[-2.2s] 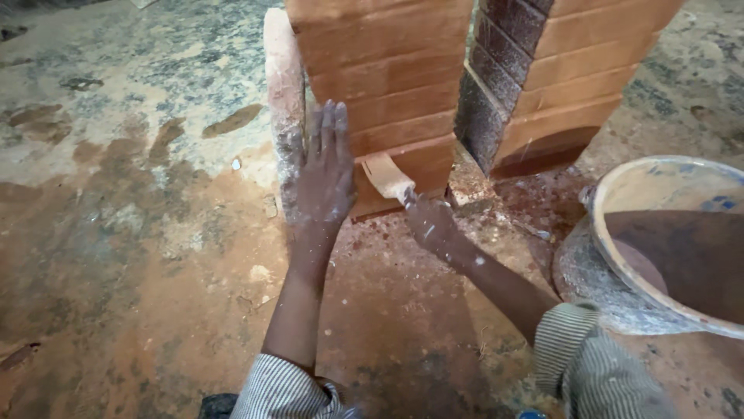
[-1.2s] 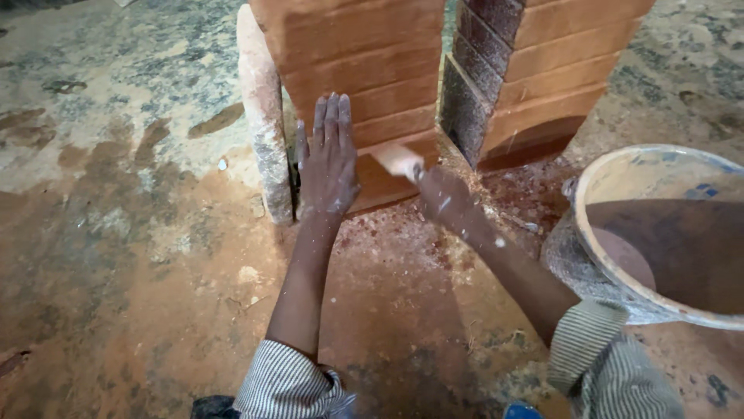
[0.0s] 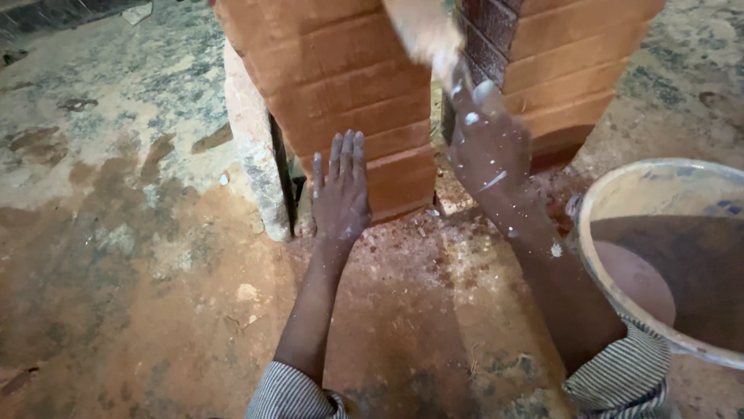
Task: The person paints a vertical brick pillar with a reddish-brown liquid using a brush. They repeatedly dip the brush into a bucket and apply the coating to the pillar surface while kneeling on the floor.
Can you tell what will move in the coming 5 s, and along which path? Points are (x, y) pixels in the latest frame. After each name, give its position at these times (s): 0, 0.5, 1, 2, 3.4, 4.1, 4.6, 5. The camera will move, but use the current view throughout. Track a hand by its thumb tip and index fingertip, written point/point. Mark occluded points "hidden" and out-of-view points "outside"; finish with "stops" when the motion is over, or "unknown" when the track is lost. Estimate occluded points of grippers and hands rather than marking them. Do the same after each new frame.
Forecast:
paint brush: (432, 41) (435, 167) (421, 31) (401, 44) (352, 186) (347, 203) (382, 47) (391, 189)
left hand: (353, 190)/(356, 134) (352, 190)/(360, 132) (338, 194)/(339, 144) (318, 206)/(317, 150) (296, 214)/(292, 155) (300, 213)/(291, 159) (303, 210)/(301, 154) (321, 205)/(325, 147)
right hand: (460, 140)/(466, 67) (455, 211)/(454, 183) (460, 124)/(451, 74) (433, 121)/(431, 76) (396, 213)/(379, 191) (377, 229)/(368, 212) (422, 130)/(414, 88) (415, 214)/(415, 205)

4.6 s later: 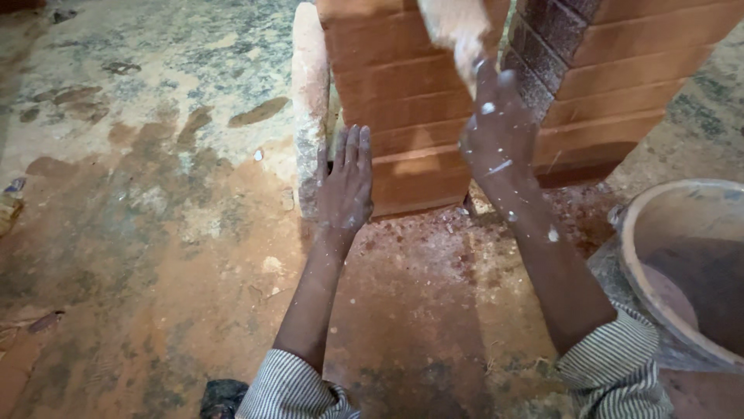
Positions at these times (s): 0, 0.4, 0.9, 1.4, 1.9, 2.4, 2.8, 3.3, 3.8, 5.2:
paint brush: (460, 29) (436, 176) (517, 33) (489, 159) (467, 125) (529, 147) (565, 142) (370, 174) (497, 152) (545, 136)
left hand: (354, 185)/(362, 129) (373, 182)/(386, 124) (388, 179)/(400, 130) (396, 185)/(412, 130) (387, 187)/(398, 138) (380, 222)/(372, 177) (373, 221)/(367, 171) (361, 214)/(345, 171) (339, 235)/(333, 189) (367, 208)/(368, 164)
right hand: (485, 117)/(486, 73) (457, 204)/(457, 195) (525, 125)/(543, 69) (514, 181)/(511, 170) (486, 177)/(478, 150) (544, 184)/(538, 180) (535, 179)/(535, 184) (360, 208)/(368, 191) (494, 183)/(503, 190) (528, 172)/(533, 180)

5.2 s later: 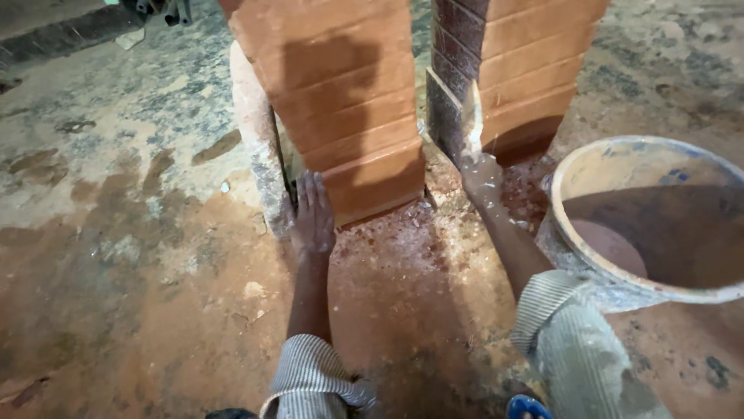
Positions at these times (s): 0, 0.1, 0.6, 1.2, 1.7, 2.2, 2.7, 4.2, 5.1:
paint brush: (472, 120) (454, 120) (286, 180) (475, 102) (281, 160) (433, 91) (367, 112) (289, 121) (296, 99)
left hand: (322, 212)/(314, 172) (320, 214)/(308, 176) (289, 213)/(274, 177) (310, 201)/(282, 168) (305, 188)/(264, 163) (303, 193)/(288, 146) (290, 192)/(261, 162) (287, 170)/(255, 127) (285, 171)/(254, 130)
right hand: (464, 154)/(471, 161) (443, 156)/(452, 160) (305, 212)/(310, 204) (465, 138)/(465, 149) (308, 192)/(314, 190) (431, 129)/(438, 139) (360, 153)/(378, 152) (311, 160)/(322, 159) (316, 147)/(324, 145)

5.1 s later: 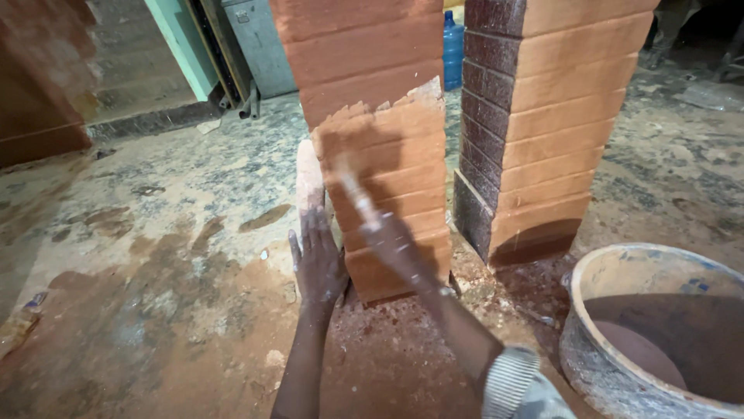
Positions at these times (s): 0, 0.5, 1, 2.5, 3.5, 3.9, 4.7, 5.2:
paint brush: (355, 190) (444, 168) (419, 189) (348, 180) (362, 246) (357, 172) (382, 173) (388, 272)
left hand: (339, 249)/(319, 213) (342, 255)/(331, 213) (340, 255)/(331, 214) (327, 257)/(303, 232) (327, 267)/(317, 227) (336, 268)/(328, 230) (343, 272)/(336, 232) (344, 279)/(342, 235)
right hand: (366, 230)/(373, 229) (443, 205)/(451, 214) (416, 226)/(423, 228) (371, 229)/(368, 190) (384, 280)/(378, 255) (383, 212)/(379, 180) (409, 224)/(404, 192) (411, 290)/(411, 281)

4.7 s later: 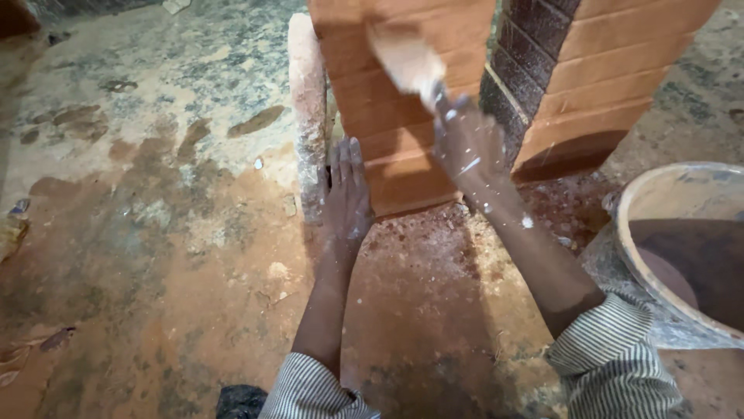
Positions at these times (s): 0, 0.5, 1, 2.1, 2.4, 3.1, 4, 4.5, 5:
paint brush: (413, 65) (404, 193) (389, 31) (403, 185) (414, 101) (432, 165) (466, 129) (475, 118) (479, 83)
left hand: (356, 191)/(349, 143) (357, 199)/(357, 147) (360, 207)/(345, 150) (353, 195)/(348, 142) (369, 182)/(360, 138) (382, 182)/(385, 137) (411, 186)/(419, 136) (411, 189)/(417, 139) (404, 183)/(409, 135)
right hand: (440, 137)/(439, 94) (430, 215)/(429, 204) (416, 99)/(417, 59) (430, 208)/(426, 197) (441, 140)/(437, 122) (459, 199)/(455, 178) (491, 157)/(495, 148) (495, 176)/(494, 147) (496, 130)/(505, 122)

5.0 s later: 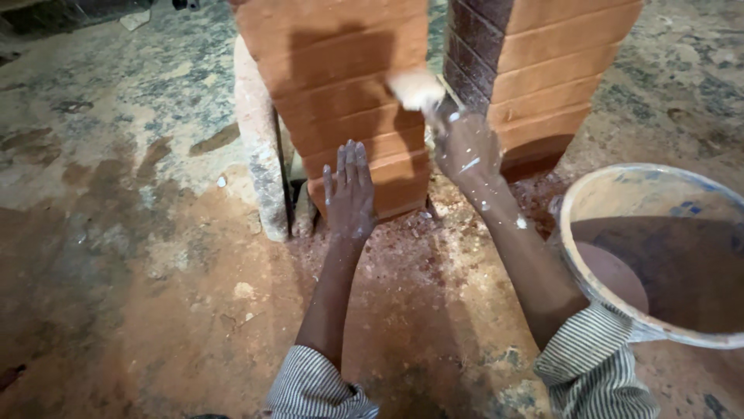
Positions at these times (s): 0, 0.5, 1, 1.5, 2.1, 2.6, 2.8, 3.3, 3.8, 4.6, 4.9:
paint brush: (420, 91) (391, 162) (406, 40) (371, 225) (324, 108) (326, 129) (322, 67) (361, 191) (701, 215) (706, 275) (711, 281)
paint-stained plastic bucket: (653, 256) (653, 256) (653, 256) (653, 256) (653, 256) (653, 256) (653, 256) (653, 256) (653, 256) (732, 239) (708, 240)
left hand: (358, 191)/(357, 144) (344, 202)/(345, 151) (346, 193)/(342, 151) (324, 198)/(315, 154) (310, 224)/(298, 182) (310, 208)/(296, 169) (306, 211)/(295, 166) (317, 212)/(311, 164) (505, 246)/(502, 208) (579, 225)/(582, 223) (562, 207)/(582, 214)
right hand: (439, 134)/(448, 126) (416, 195)/(412, 184) (432, 105)/(433, 71) (389, 234)/(385, 223) (357, 170)/(353, 134) (361, 174)/(353, 139) (353, 128)/(354, 98) (387, 215)/(392, 203) outside outside outside

